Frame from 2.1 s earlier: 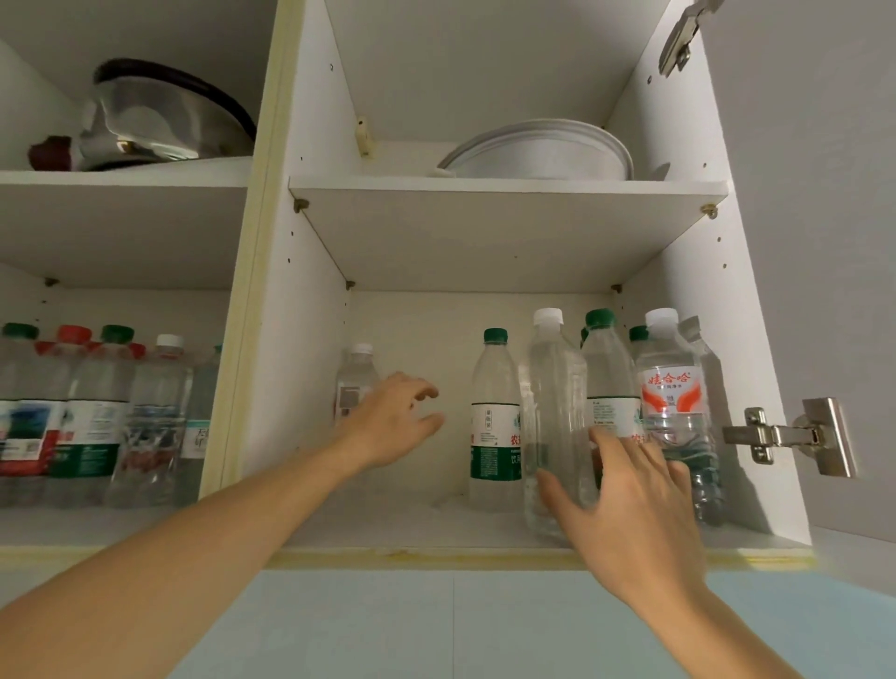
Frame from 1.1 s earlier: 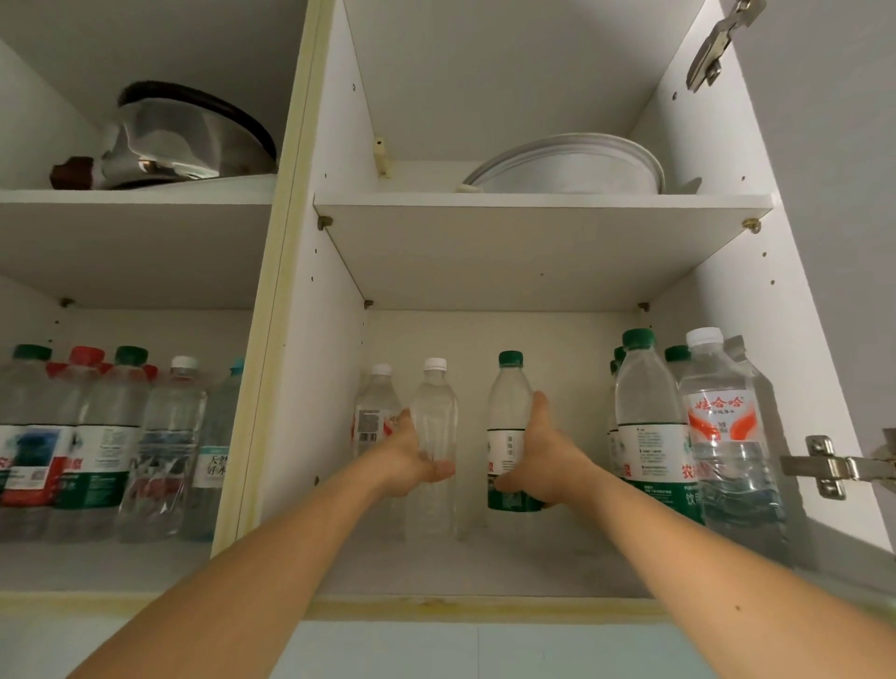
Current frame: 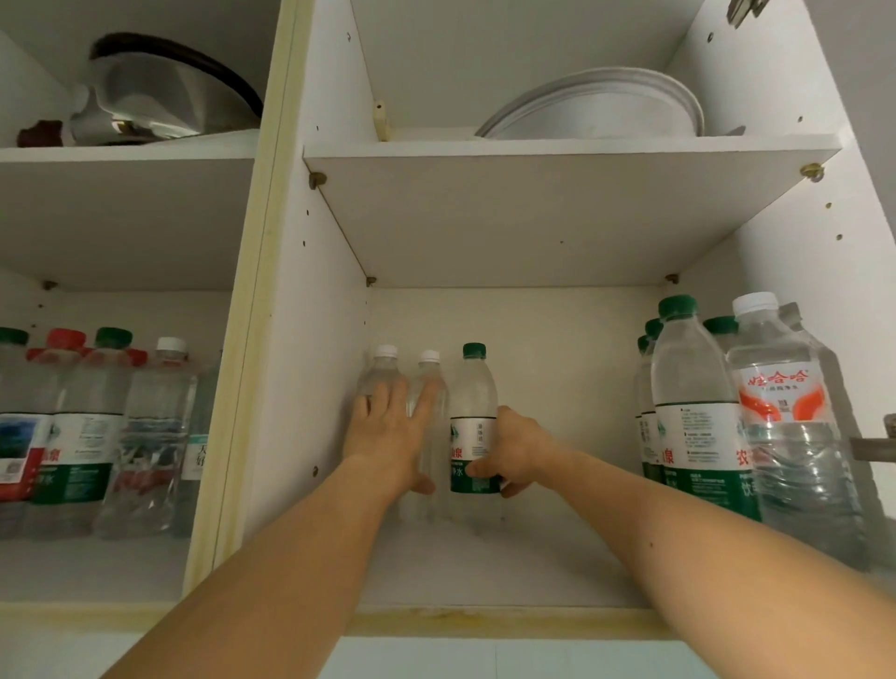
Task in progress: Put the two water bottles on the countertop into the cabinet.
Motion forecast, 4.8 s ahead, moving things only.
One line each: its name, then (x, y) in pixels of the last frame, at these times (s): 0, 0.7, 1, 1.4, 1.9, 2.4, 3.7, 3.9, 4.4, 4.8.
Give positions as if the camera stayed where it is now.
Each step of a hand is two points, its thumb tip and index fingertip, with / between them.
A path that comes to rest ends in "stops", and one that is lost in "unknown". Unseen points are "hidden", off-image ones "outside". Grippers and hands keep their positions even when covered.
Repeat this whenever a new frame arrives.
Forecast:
unlabeled clear bottle with white cap: (428, 437) (428, 438) (426, 437) (425, 437) (451, 425) stops
green-capped bottle with green and white label: (699, 427) (699, 427) (699, 427) (699, 427) (699, 427) (704, 428) (517, 433) (514, 433) (517, 434) (528, 432)
white-capped Wahaha bottle with red label: (788, 427) (788, 427) (788, 427) (788, 427) (788, 427) (789, 423) (575, 430) stops
left hand: (437, 482)/(430, 369) (424, 484)/(425, 373) (418, 492)/(426, 375) (441, 466)/(429, 378) (679, 384)/(603, 301) (792, 476)/(689, 387) (548, 503)/(504, 355) (533, 511)/(507, 363) (524, 498)/(520, 366) (546, 492)/(535, 371)
right hand: (471, 477)/(488, 434) (475, 492)/(491, 432) (486, 492)/(496, 416) (507, 452)/(493, 402) (755, 401)/(736, 323) (778, 474)/(816, 348) (592, 518)/(567, 379) (580, 523)/(560, 369) (564, 503)/(555, 365) (573, 496)/(555, 376)

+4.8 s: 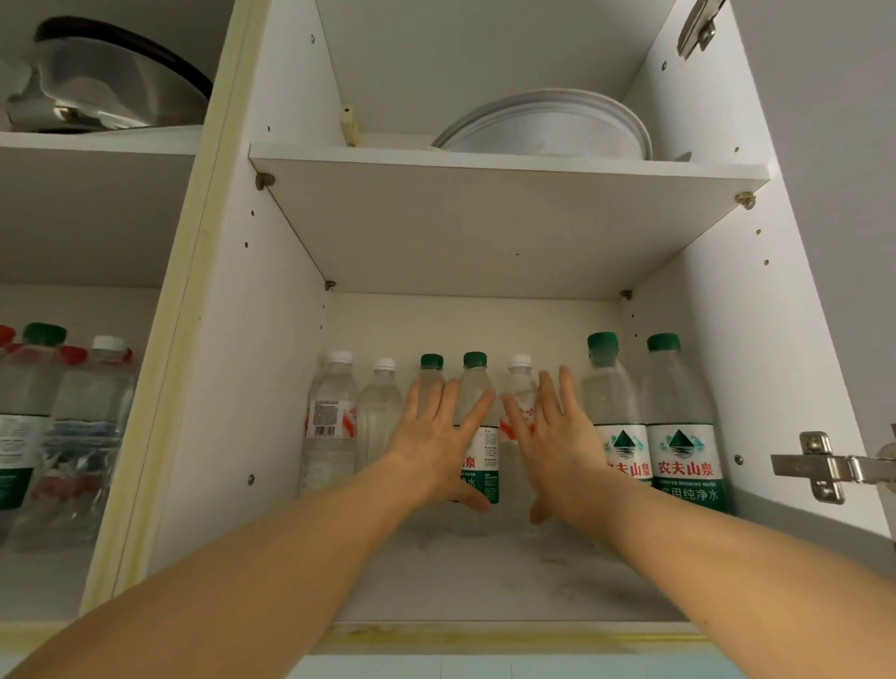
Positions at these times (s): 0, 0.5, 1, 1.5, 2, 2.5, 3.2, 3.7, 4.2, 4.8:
white-capped Wahaha bottle with red label: (519, 440) (518, 439) (544, 425) stops
green-capped bottle with green and white label: (613, 435) (613, 435) (613, 435) (615, 446) (603, 444) (567, 443) (326, 432) stops
green-capped bottle with green and white label: (679, 437) (679, 437) (679, 437) (684, 444) (666, 442) (645, 443) (419, 438) (427, 439) (555, 443) (588, 443)
green-capped bottle with green and white label: (596, 406) (596, 406) (596, 406) (596, 406) (596, 406) (596, 406) (596, 406) (617, 440) (625, 443) (651, 443)
left hand: (493, 502)/(487, 380) (494, 493)/(482, 384) (484, 449)/(481, 390) (645, 446)/(584, 400) (638, 474)/(604, 450) (596, 471)/(568, 438) (370, 471)/(303, 409) (466, 472)/(412, 402) (576, 472)/(539, 429) (629, 482)/(573, 360)
right hand: (520, 506)/(507, 386) (525, 493)/(501, 396) (561, 448)/(547, 404) (672, 469)/(693, 399) (674, 498)/(678, 442) (627, 509)/(641, 474) (401, 513)/(407, 476) (602, 449)/(635, 413) (603, 464)/(632, 424) (617, 463)/(655, 416)

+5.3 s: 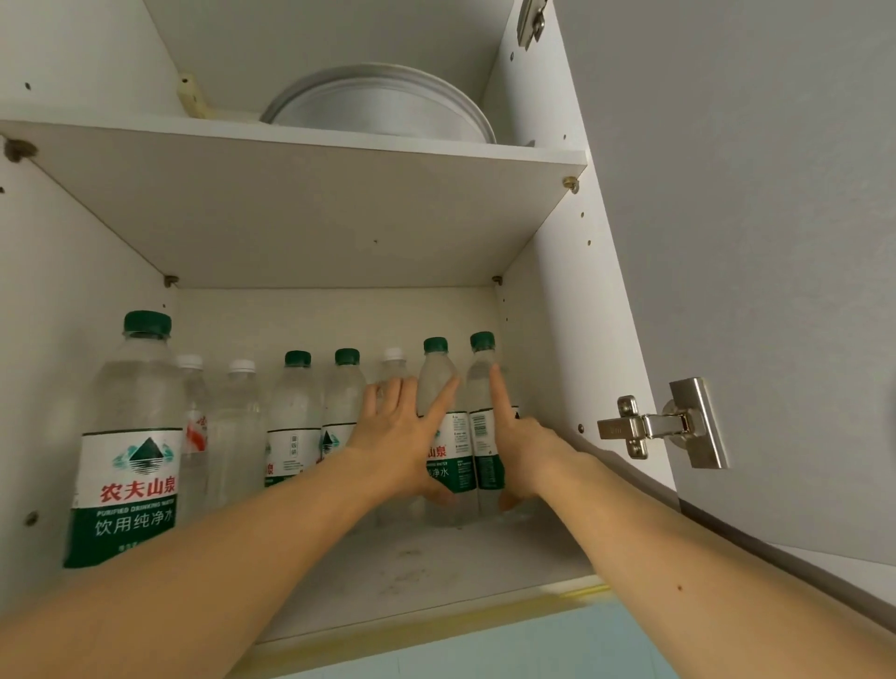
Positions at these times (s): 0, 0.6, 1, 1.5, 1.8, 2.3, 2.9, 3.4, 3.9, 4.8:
green-capped bottle with green and white label: (490, 424) (477, 426) (475, 428) (468, 424) stops
left hand: (460, 497)/(452, 367) (444, 468)/(455, 394) (439, 481)/(464, 406) (416, 440)/(405, 399) (279, 434)/(283, 415) unknown
right hand: (498, 492)/(493, 363) (504, 460)/(495, 434) (508, 479)/(482, 453) (456, 463)/(457, 434) (345, 433)/(366, 451) unknown

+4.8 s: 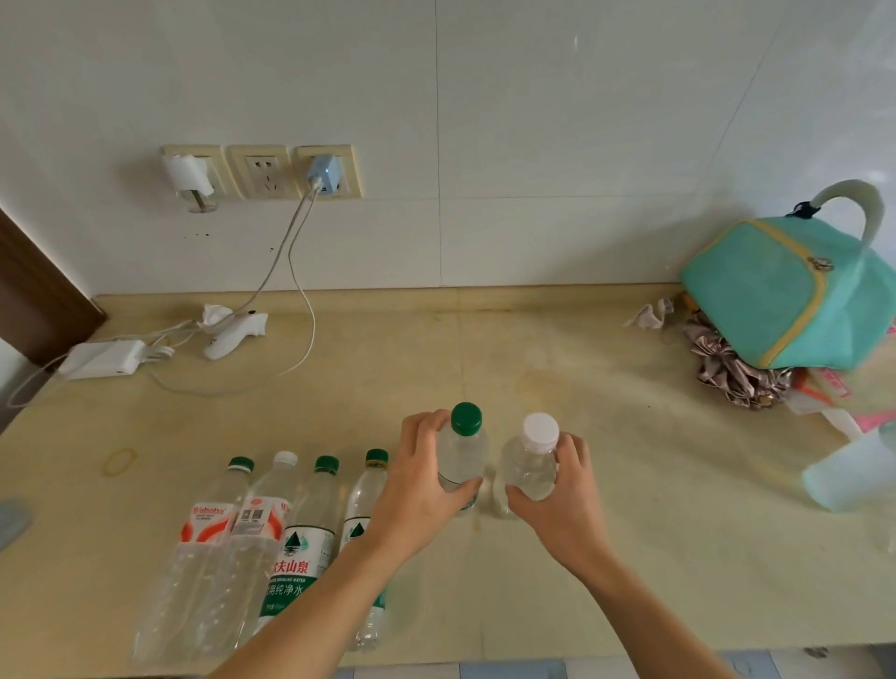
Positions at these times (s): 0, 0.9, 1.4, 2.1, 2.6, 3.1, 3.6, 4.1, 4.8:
green-capped bottle with green and white label: (461, 459) (417, 343) hidden hidden outside outside stops
square clear bottle with pale cap: (529, 465) (534, 358) hidden outside outside outside stops
green-capped bottle with green and white label: (302, 550) (302, 550) (302, 550) (302, 550) (302, 550) (302, 550) (302, 550) (302, 550) (385, 561)
green-capped bottle with yellow neck ring: (363, 539) (363, 539) (363, 539) (363, 539) (363, 539) (363, 539) (363, 539) (363, 539) (468, 550)
left hand: (481, 481)/(451, 414) (453, 392)/(420, 346) unknown
right hand: (504, 487)/(530, 445) (490, 409)/(512, 360) unknown

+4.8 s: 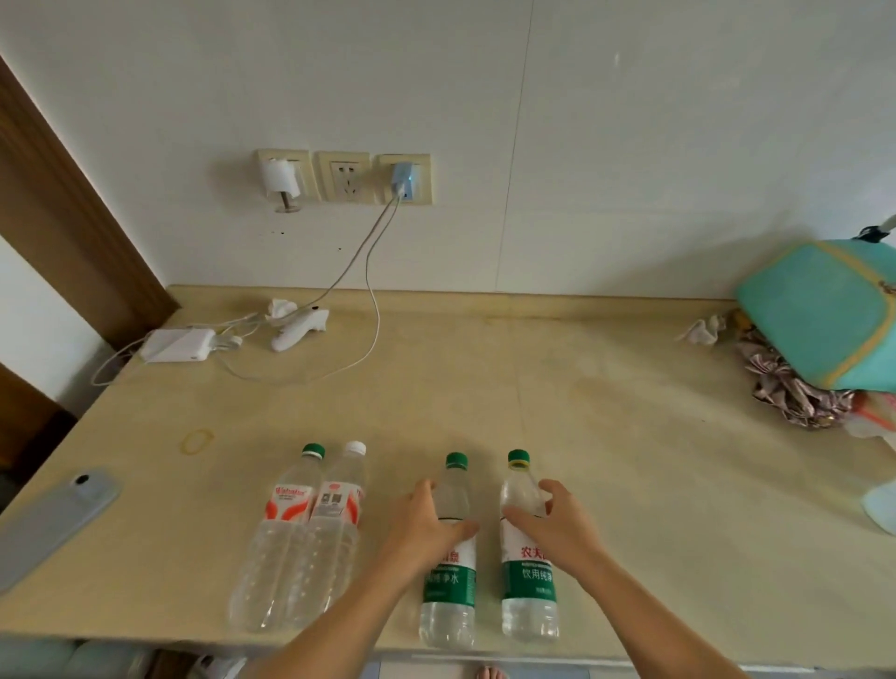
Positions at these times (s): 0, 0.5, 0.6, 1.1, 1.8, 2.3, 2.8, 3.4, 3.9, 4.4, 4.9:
green-capped bottle with green and white label: (451, 552) (447, 496) (446, 470) (438, 462) (437, 450) (523, 18) hidden outside outside outside outside
green-capped bottle with yellow neck ring: (526, 547) (512, 483) (508, 458) (506, 452) (513, 436) (743, 0) hidden outside outside outside outside
left hand: (480, 521)/(435, 481) (469, 476)/(440, 430) (469, 468)/(433, 410) (460, 477)/(427, 419) (460, 488)/(437, 443) (591, 65)/outside unknown
right hand: (505, 509)/(535, 482) (491, 470)/(515, 418) (488, 463)/(511, 408) (484, 465)/(512, 407) (484, 467)/(516, 432) (691, 51)/outside unknown

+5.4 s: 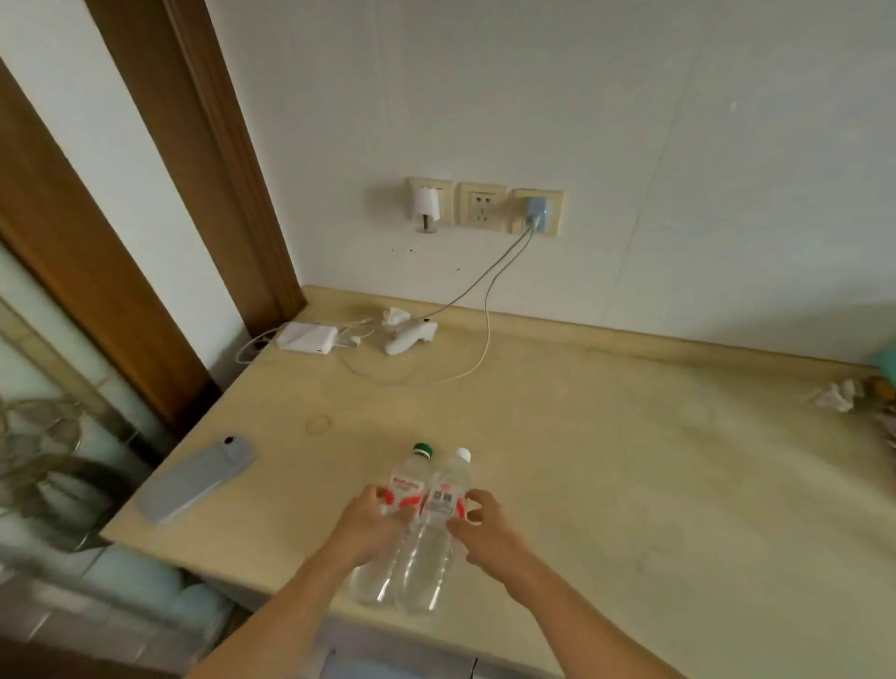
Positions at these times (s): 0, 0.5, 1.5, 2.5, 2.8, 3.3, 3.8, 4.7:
green-capped Watsons bottle with red label: (393, 522) (447, 521) (539, 520) (544, 452) (538, 453) (664, 286) hidden outside
white-capped Watsons bottle with red label: (435, 531) (491, 528) (578, 533) (608, 474) (598, 476) (760, 335) hidden hidden
left hand: (418, 503)/(397, 501) (470, 509)/(444, 505) (549, 498)/(530, 499) (556, 487)/(527, 436) (548, 499)/(522, 447) (660, 352)/(614, 285) unknown
right hand: (447, 520)/(461, 491) (486, 506)/(503, 493) (556, 511)/(569, 509) (581, 508)/(613, 456) (574, 517)/(593, 472) (678, 386)/(724, 338) unknown

